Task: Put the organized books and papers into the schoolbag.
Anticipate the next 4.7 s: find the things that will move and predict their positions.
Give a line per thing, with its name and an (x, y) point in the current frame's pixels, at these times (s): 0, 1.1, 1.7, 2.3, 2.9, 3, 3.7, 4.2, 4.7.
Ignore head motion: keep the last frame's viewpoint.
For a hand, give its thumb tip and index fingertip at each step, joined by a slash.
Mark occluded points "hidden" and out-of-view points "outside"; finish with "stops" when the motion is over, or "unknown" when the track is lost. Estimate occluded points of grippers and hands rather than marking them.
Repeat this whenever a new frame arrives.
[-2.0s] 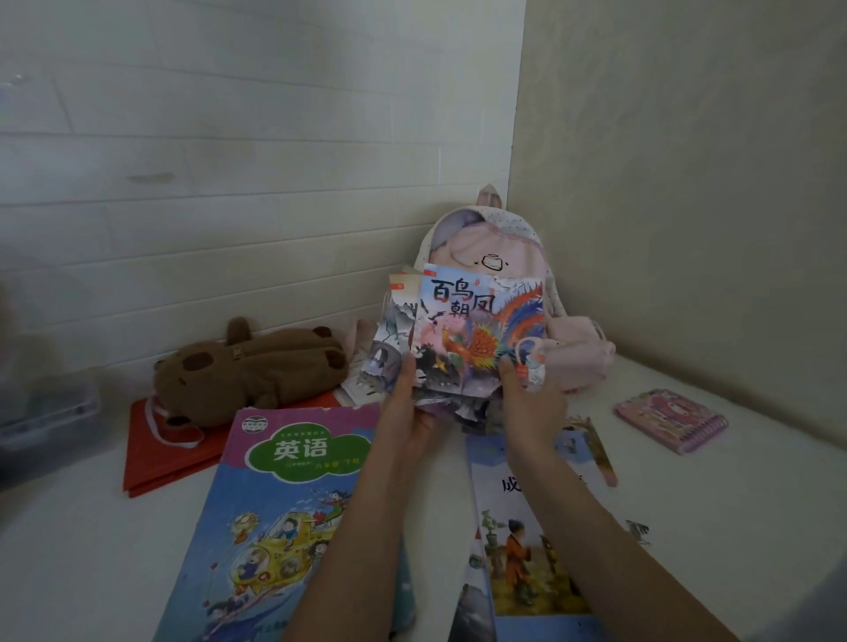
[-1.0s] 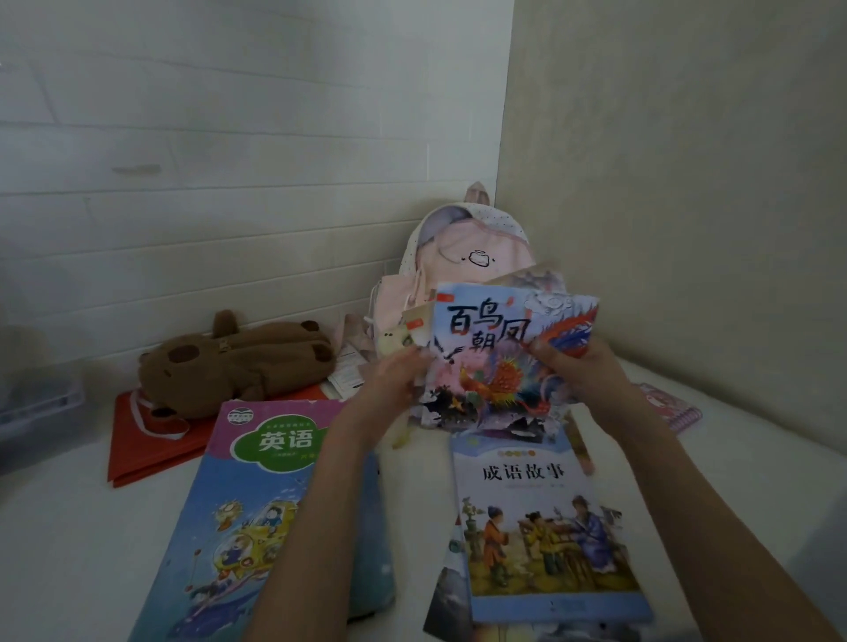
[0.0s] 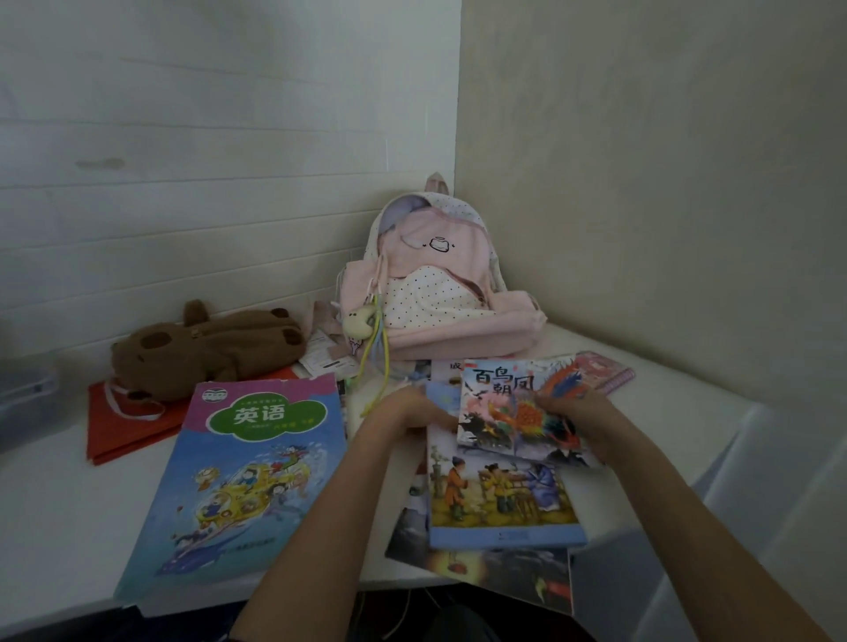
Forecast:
bunch of picture books with phoenix cover: (521, 412) (501, 402) (497, 394) (458, 416) (475, 297) (480, 300) hidden hidden hidden
blue idiom storybook: (500, 470) (315, 433) stops
Mulan picture book: hidden (412, 367) (417, 365) (350, 358) (440, 370) (448, 372) (460, 360) (419, 354) (414, 366)
Nüwa goddess picture book: (476, 556) (476, 556) (476, 556) (476, 556) (476, 556) (476, 556) (476, 556) (476, 556) (487, 504)
pink polka-dot schoolbag: (437, 289) (437, 289) (433, 272) (420, 281) stops
left hand: (463, 420)/(454, 409) (449, 374)/(437, 381) (405, 342)/(410, 343) (319, 321)/(341, 309) (451, 301)/(466, 297) (457, 301)/(470, 297) (444, 343)/(431, 326) (401, 342)/(397, 338) (394, 357)/(390, 348)
right hand: (527, 395)/(539, 394) (512, 384)/(531, 381) (498, 373)/(520, 371) (462, 380)/(478, 361) (477, 303)/(459, 300) (472, 304)/(455, 306) (466, 361)/(465, 350) (464, 445)/(499, 405) (478, 479)/(524, 416)

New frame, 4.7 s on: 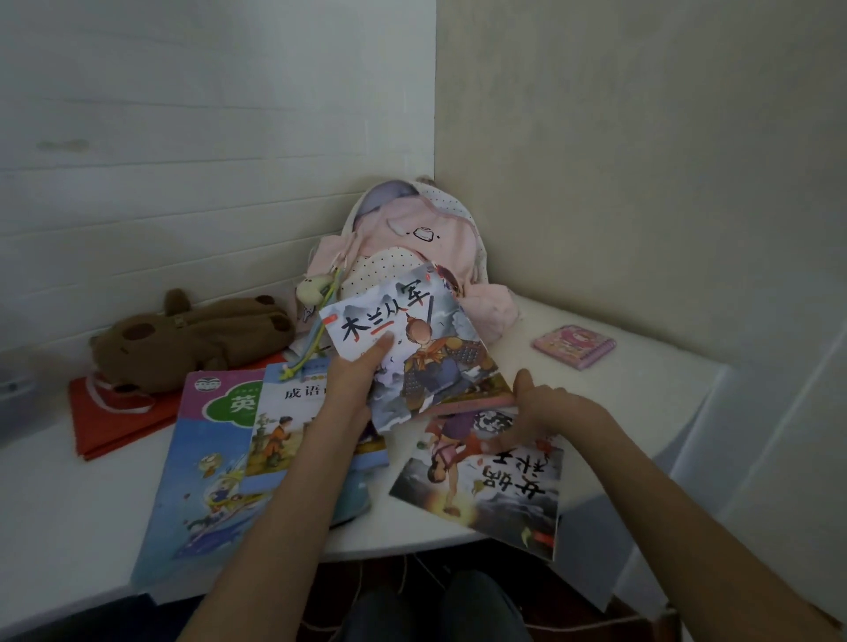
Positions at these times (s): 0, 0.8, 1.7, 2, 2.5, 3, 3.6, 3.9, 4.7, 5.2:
Mulan picture book: (410, 347) (391, 370) hidden hidden hidden hidden hidden hidden hidden hidden
Nüwa goddess picture book: (487, 474) (458, 456) (413, 346) (472, 360) (456, 382) (455, 440) (474, 453) stops
pink polka-dot schoolbag: (410, 265) (410, 265) (410, 265) (410, 265) (410, 265) (410, 265) (409, 260) (413, 232) (422, 228) (439, 232)
left hand: (390, 338)/(385, 330) (366, 355)/(356, 359) (383, 347)/(358, 306) (432, 359)/(393, 296) (407, 306)/(414, 312) (412, 373)/(410, 365) (406, 339)/(396, 321) (414, 311)/(417, 267) (404, 267)/(423, 232) (420, 292)/(434, 252)
right hand: (478, 450)/(517, 390) (526, 481)/(505, 472) (434, 343)/(447, 316) (499, 324)/(496, 344) (488, 334)/(487, 361) (470, 384)/(486, 352) (422, 348)/(409, 335) (458, 307)/(442, 276) (443, 318)/(426, 301) (439, 288)/(427, 267)

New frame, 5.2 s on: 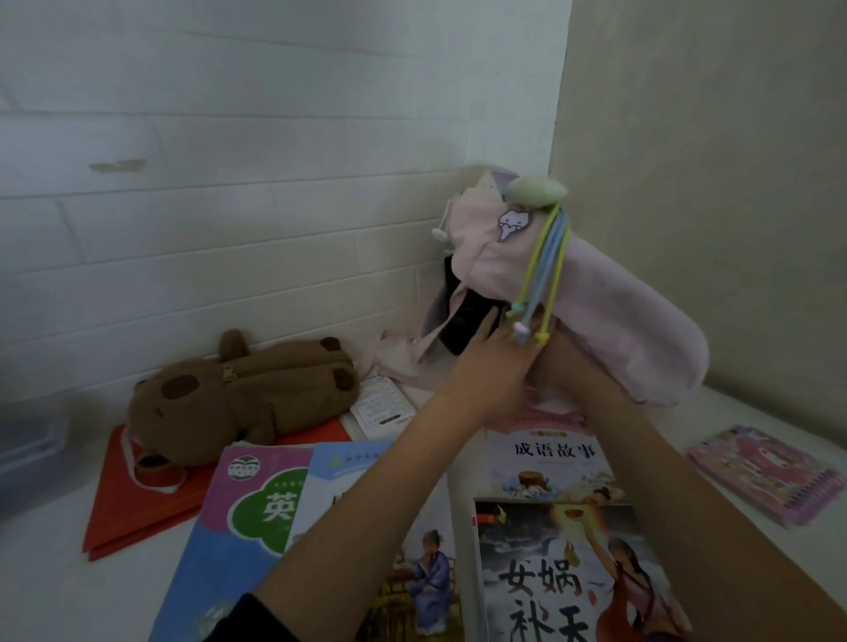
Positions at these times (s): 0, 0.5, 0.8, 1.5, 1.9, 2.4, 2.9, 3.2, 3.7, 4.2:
Nüwa goddess picture book: (577, 589) (577, 589) (577, 589) (577, 589) (577, 589) outside outside outside (567, 574) (587, 587)
pink idiom storybook: (549, 461) (549, 461) (549, 461) (538, 501) (574, 502) (606, 536) (634, 528) (669, 538) (787, 639) outside
pink polka-dot schoolbag: (562, 285) (603, 292) (572, 313) (564, 364) stops
left hand: (526, 364)/(550, 310) (490, 418)/(471, 391) (497, 425)/(491, 421) (545, 475)/(541, 475) (523, 391)/(521, 417) outside/(563, 541) (629, 641)/(555, 525) (612, 612)/(564, 587) (558, 507)/(493, 439) (551, 487)/(517, 460)
right hand: (549, 354)/(534, 322) (534, 342)/(540, 322) (504, 379)/(502, 381) (538, 462)/(537, 454) (549, 480)/(539, 486) (618, 484)/(631, 474) (635, 500)/(653, 498) (681, 527)/(692, 516) (833, 588)/outside outside

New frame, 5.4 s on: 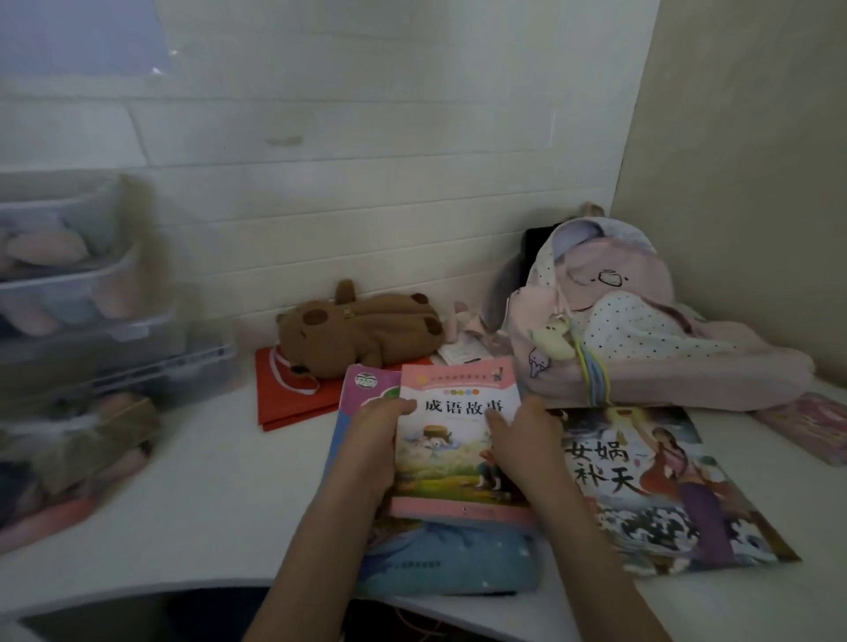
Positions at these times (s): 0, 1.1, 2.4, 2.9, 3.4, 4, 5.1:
Nüwa goddess picture book: (648, 479) (648, 479) (656, 483) (636, 484) (700, 462) (557, 420) (490, 447)
pink idiom storybook: (458, 439) (442, 396) (412, 481) (413, 482) (413, 482) (421, 478) (360, 423)
left hand: (416, 403)/(418, 401) (428, 393)/(406, 363) (453, 440)/(459, 375) (606, 435)/(557, 425) (634, 357)/(655, 369) (410, 428)/(372, 405) (337, 355)/(341, 383)
right hand: (490, 402)/(525, 402) (459, 393)/(477, 357) (541, 436)/(551, 421) (664, 460)/(703, 433) (801, 405)/(763, 381) (595, 391)/(583, 401) (520, 424)/(511, 446)

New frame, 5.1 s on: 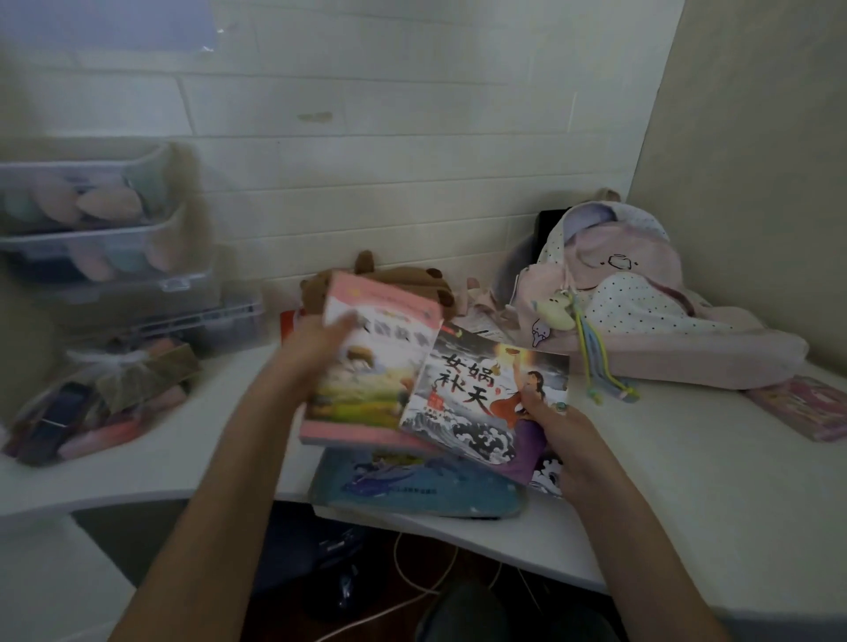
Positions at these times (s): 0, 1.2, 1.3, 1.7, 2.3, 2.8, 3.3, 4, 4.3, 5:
Nüwa goddess picture book: (490, 404) (338, 475) (325, 481) (332, 453) (339, 390) (345, 341) (339, 443) (309, 436) (318, 417) (339, 373)
pink idiom storybook: (373, 364) (420, 418) (423, 419) (426, 420) (427, 364) (440, 358) (429, 408) (399, 399) (400, 403) (378, 350)
purple and blue English textbook with papers: (417, 474) (417, 474) (417, 474) (422, 339) (424, 244) (439, 253) (433, 311) (404, 318) (405, 322) (394, 316)
left hand: (355, 312)/(358, 337) (392, 383)/(355, 349) (389, 381)/(368, 379) (399, 362)/(393, 370) (391, 335)/(363, 286) (414, 369)/(383, 330) (408, 372)/(374, 387) (378, 369)/(367, 373) (380, 374)/(342, 370) (560, 246)/(528, 250)
right hand: (518, 382)/(509, 404) (453, 410)/(472, 368) (463, 401)/(498, 374) (441, 408)/(481, 368) (458, 369)/(513, 317) (478, 357)/(488, 327) (464, 375)/(470, 391) (443, 375)/(478, 414) (517, 342)/(527, 351) (585, 348)/(586, 338)

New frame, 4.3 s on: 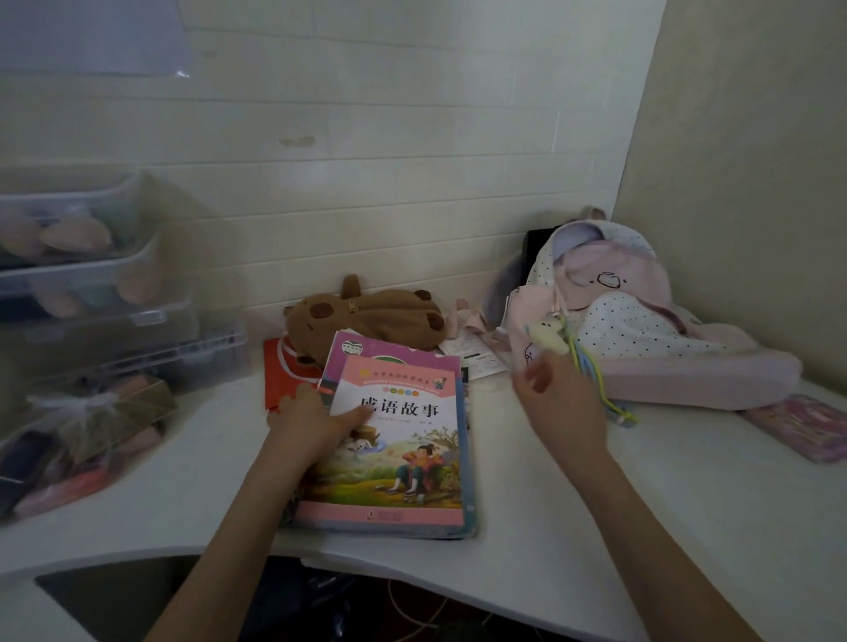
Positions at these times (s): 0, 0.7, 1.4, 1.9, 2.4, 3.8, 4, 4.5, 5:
Nüwa goddess picture book: (303, 461) (325, 412) stops
pink polka-dot schoolbag: (629, 320) (634, 319) (665, 311) (615, 205) (598, 160) hidden (572, 412) (634, 435) (639, 501)
left hand: (370, 406)/(329, 402) (550, 267)/(518, 271) (607, 242)/(596, 233) (596, 149)/(588, 124) (552, 123)/(526, 96) unknown
right hand: (511, 369)/(522, 379) (580, 373)/(581, 363) (599, 404)/(582, 363) (585, 386)/(601, 344) (525, 303)/(616, 223) unknown

